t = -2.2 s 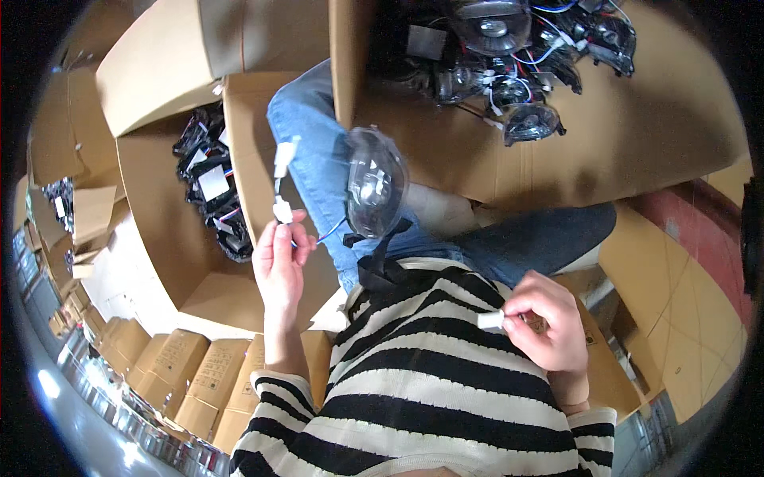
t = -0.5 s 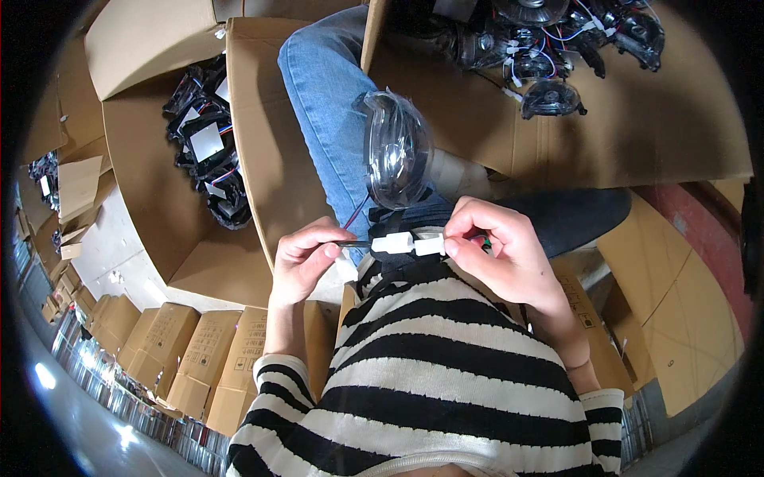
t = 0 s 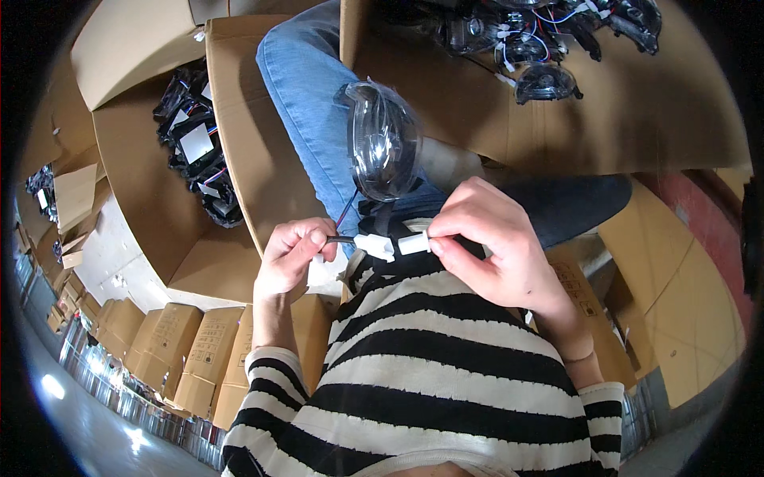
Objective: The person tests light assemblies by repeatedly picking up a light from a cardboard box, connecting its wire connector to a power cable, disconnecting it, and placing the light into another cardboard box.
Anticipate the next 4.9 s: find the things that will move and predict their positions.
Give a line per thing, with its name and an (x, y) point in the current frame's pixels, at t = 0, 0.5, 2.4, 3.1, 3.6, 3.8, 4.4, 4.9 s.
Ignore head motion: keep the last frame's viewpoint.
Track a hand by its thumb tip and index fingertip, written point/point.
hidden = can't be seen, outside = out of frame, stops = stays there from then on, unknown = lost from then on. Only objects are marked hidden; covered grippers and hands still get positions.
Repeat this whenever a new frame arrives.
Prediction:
white power cable connector: (413, 243) (429, 249) (542, 241) (508, 231) (468, 240) (478, 238) (484, 245) (475, 255)
large open cardboard box: (537, 78) (537, 78) outside (669, 91) (590, 36) (569, 26) stops
black light assembly with clear lens: (384, 141) (385, 141) hidden hidden hidden hidden hidden (168, 148)
black light assembly with clear lens: hidden hidden hidden outside outside outside outside (495, 130)
right hand: (437, 241)/(446, 235) (451, 252)/(462, 245) (549, 246)/(548, 244) (517, 240)/(517, 234) (482, 248)/(483, 244) (490, 246)/(491, 244) (496, 253)/(497, 246) (488, 265)/(489, 258)

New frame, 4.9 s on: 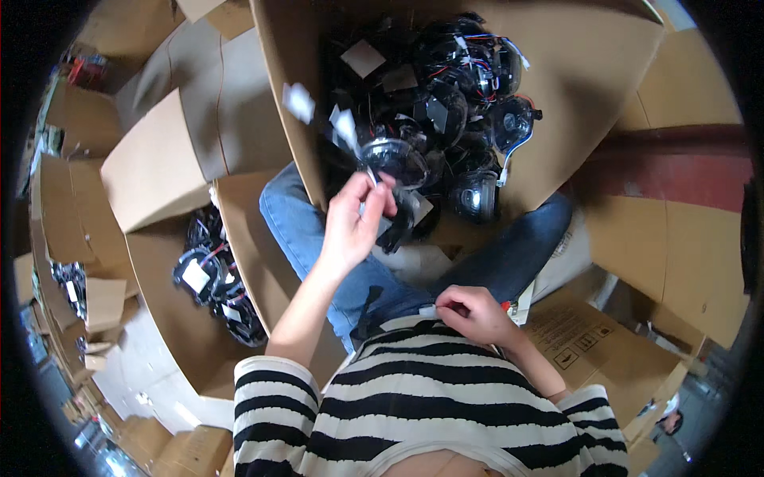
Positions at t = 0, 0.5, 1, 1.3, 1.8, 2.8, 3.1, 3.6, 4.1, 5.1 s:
white power cable connector: (427, 311) (391, 329) (331, 320) (338, 310) (364, 307) (384, 315) (387, 314) (388, 306) (417, 302) (418, 294)
black light assembly with clear lens: (395, 222) (376, 286) (328, 270) (334, 266) (324, 272) (350, 264) (354, 264) (358, 257) (184, 322) hidden
black light assembly with clear lens: (395, 162) (395, 162) (395, 162) (395, 162) (395, 162) (395, 162) (395, 162) (395, 162) (395, 162) (410, 181)
left hand: (380, 187)/(391, 184) (334, 306)/(346, 299) (315, 326)/(310, 308) (319, 324)/(316, 302) (319, 324)/(325, 315) (341, 336)/(345, 327) (344, 339)/(348, 331) (344, 337)/(351, 327) (127, 361)/(123, 353) (385, 152)/(381, 163)
right hand: (440, 315)/(440, 311) (404, 326)/(405, 321) (343, 320)/(347, 319) (348, 310)/(352, 308) (371, 305)/(373, 304) (397, 313)/(397, 308) (401, 311)/(402, 309) (402, 301)/(407, 299) (431, 301)/(435, 294) (431, 292)/(435, 290)

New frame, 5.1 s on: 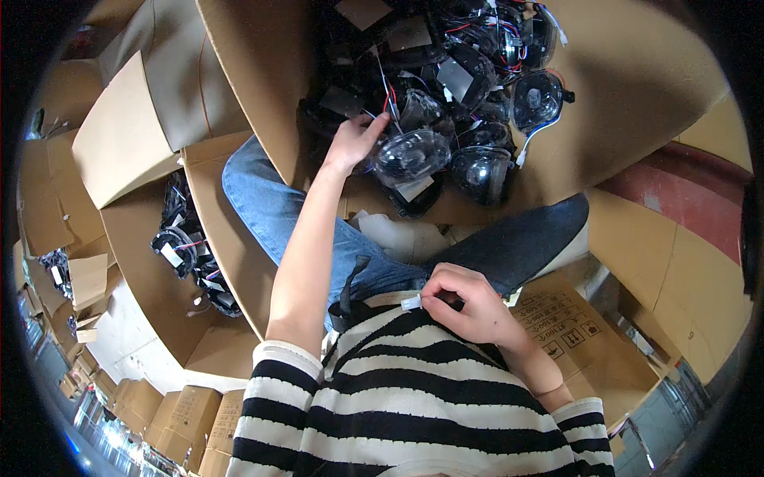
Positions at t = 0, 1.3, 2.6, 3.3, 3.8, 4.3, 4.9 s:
white power cable connector: (411, 303) (437, 313) (475, 296) (447, 295) (456, 277) (485, 291) (472, 288)
black light assembly with clear lens: (412, 156) (374, 247) (369, 222) (363, 225) (348, 214) (244, 266) hidden
left hand: (384, 116)/(378, 127) (387, 324)/(393, 325) (376, 286)/(398, 263) (374, 280)/(389, 250) (359, 267)/(379, 237) (119, 352)/(103, 332) (196, 218)/(187, 201)
right hand: (427, 302)/(431, 300) (452, 313)/(458, 309) (489, 299)/(492, 295) (462, 299)/(465, 294) (471, 283)/(477, 283) (498, 293)/(501, 295) (484, 292)/(490, 290)

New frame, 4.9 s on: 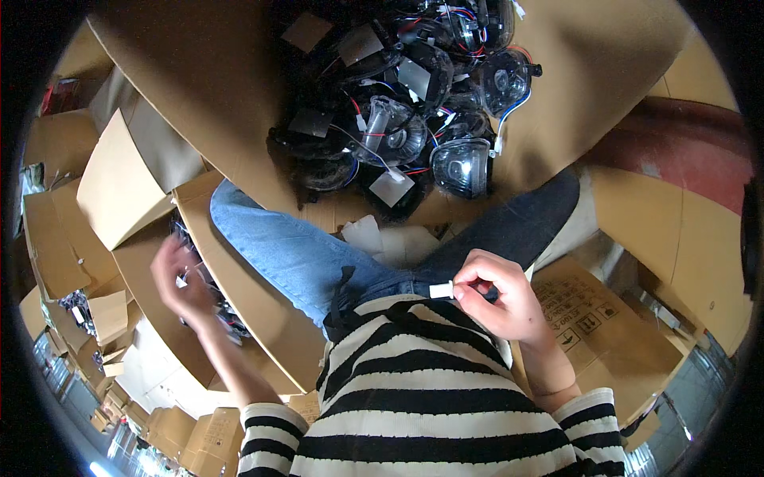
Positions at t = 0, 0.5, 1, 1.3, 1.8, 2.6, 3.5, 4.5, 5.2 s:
white power cable connector: (442, 290) (456, 293) (460, 279) (459, 283) (468, 306) (419, 292) (441, 271) (459, 290) (461, 287)
black light assembly with clear lens: (392, 131) (395, 143) (387, 128) (377, 129) (397, 215) (367, 232) (360, 226) (343, 225) (356, 230)
left hand: (188, 251)/(178, 238) (388, 103)/(379, 94) (414, 159)/(404, 156) (420, 147)/(404, 144) (388, 225)/(393, 204) (379, 285)/(387, 257) (378, 281)/(380, 249) (361, 272)/(369, 259) (380, 291)/(391, 276)
right hand: (455, 292)/(461, 290) (473, 295)/(478, 294) (475, 280)/(481, 279) (475, 283)/(477, 282) (485, 308)/(491, 304) (437, 296)/(440, 294) (457, 273)/(458, 274) (476, 293)/(478, 293) (475, 291)/(480, 289)

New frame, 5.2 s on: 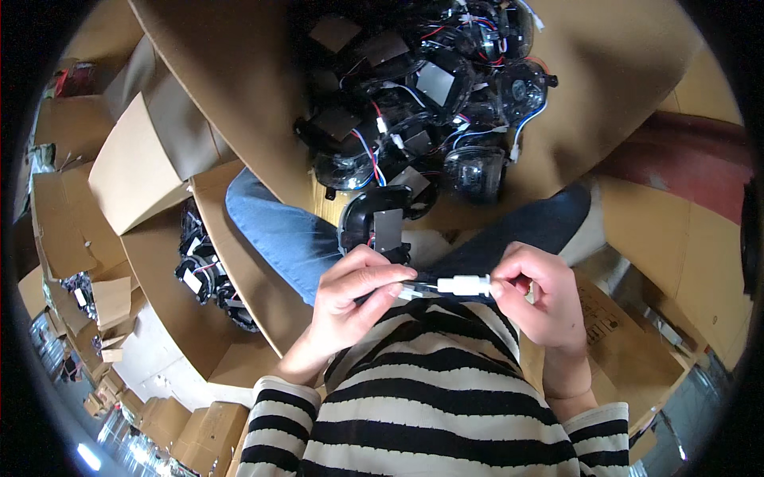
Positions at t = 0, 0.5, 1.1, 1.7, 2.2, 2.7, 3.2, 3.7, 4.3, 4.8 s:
white power cable connector: (477, 285) (479, 296) (462, 278) (465, 270) (465, 275) (407, 313) (377, 344) (379, 358) (387, 339) (398, 345)
black light assembly with clear lens: (376, 227) (176, 300) hidden hidden hidden hidden hidden hidden hidden hidden
black light assembly with clear lens: (334, 132) (334, 132) (334, 132) (332, 132) (378, 153) (275, 246) (266, 254) (338, 285) (349, 272) (357, 277)
left hand: (398, 287)/(410, 271) (104, 373)/(98, 367) (354, 164)/(352, 156) (360, 155)/(359, 151) (317, 119)/(339, 143) (219, 291)/(231, 280) (214, 333)/(223, 297) (315, 322)/(333, 316) (342, 333)/(352, 319) (351, 339)/(361, 328)
right hand: (491, 289)/(496, 288) (494, 298)/(496, 297) (477, 280)/(477, 278) (479, 273)/(483, 271) (478, 275)/(481, 273) (421, 310)/(427, 306) (392, 341)/(395, 338) (400, 356)/(402, 354) (406, 339)/(411, 336) (422, 343)/(424, 343)

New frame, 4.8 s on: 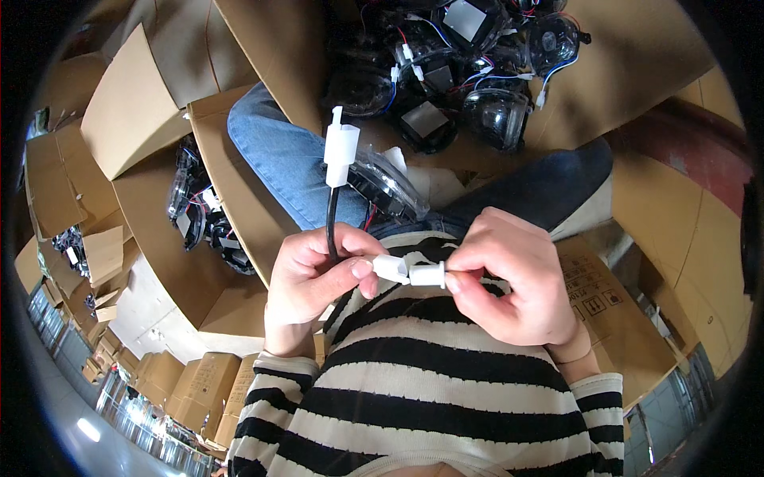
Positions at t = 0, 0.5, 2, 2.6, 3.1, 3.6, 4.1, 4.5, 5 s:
white power cable connector: (427, 275) (422, 268) (482, 280) (492, 255) (510, 236) (447, 261) (372, 306) (348, 281) (343, 282)
black light assembly with clear lens: (384, 185) (388, 182) (168, 262) hidden hidden hidden hidden hidden hidden
black light assembly with clear lens: (425, 122) (425, 122) (425, 122) (438, 127) (423, 129) (353, 153) (358, 205) (363, 202) (365, 195)
left hand: (367, 268)/(379, 255) (381, 266)/(395, 261) (94, 330)/(89, 320) (439, 120)/(438, 112) (441, 116)/(436, 120) (312, 227)/(318, 231) (282, 289)/(295, 234) (338, 283)/(343, 273) (356, 297)/(340, 285)
right hand: (455, 275)/(462, 273) (448, 273)/(460, 266) (496, 282)/(501, 282) (509, 260)/(512, 260) (524, 242)/(525, 241) (465, 263)/(471, 262) (388, 304)/(393, 300) (364, 281)/(376, 280) (359, 281)/(372, 278)

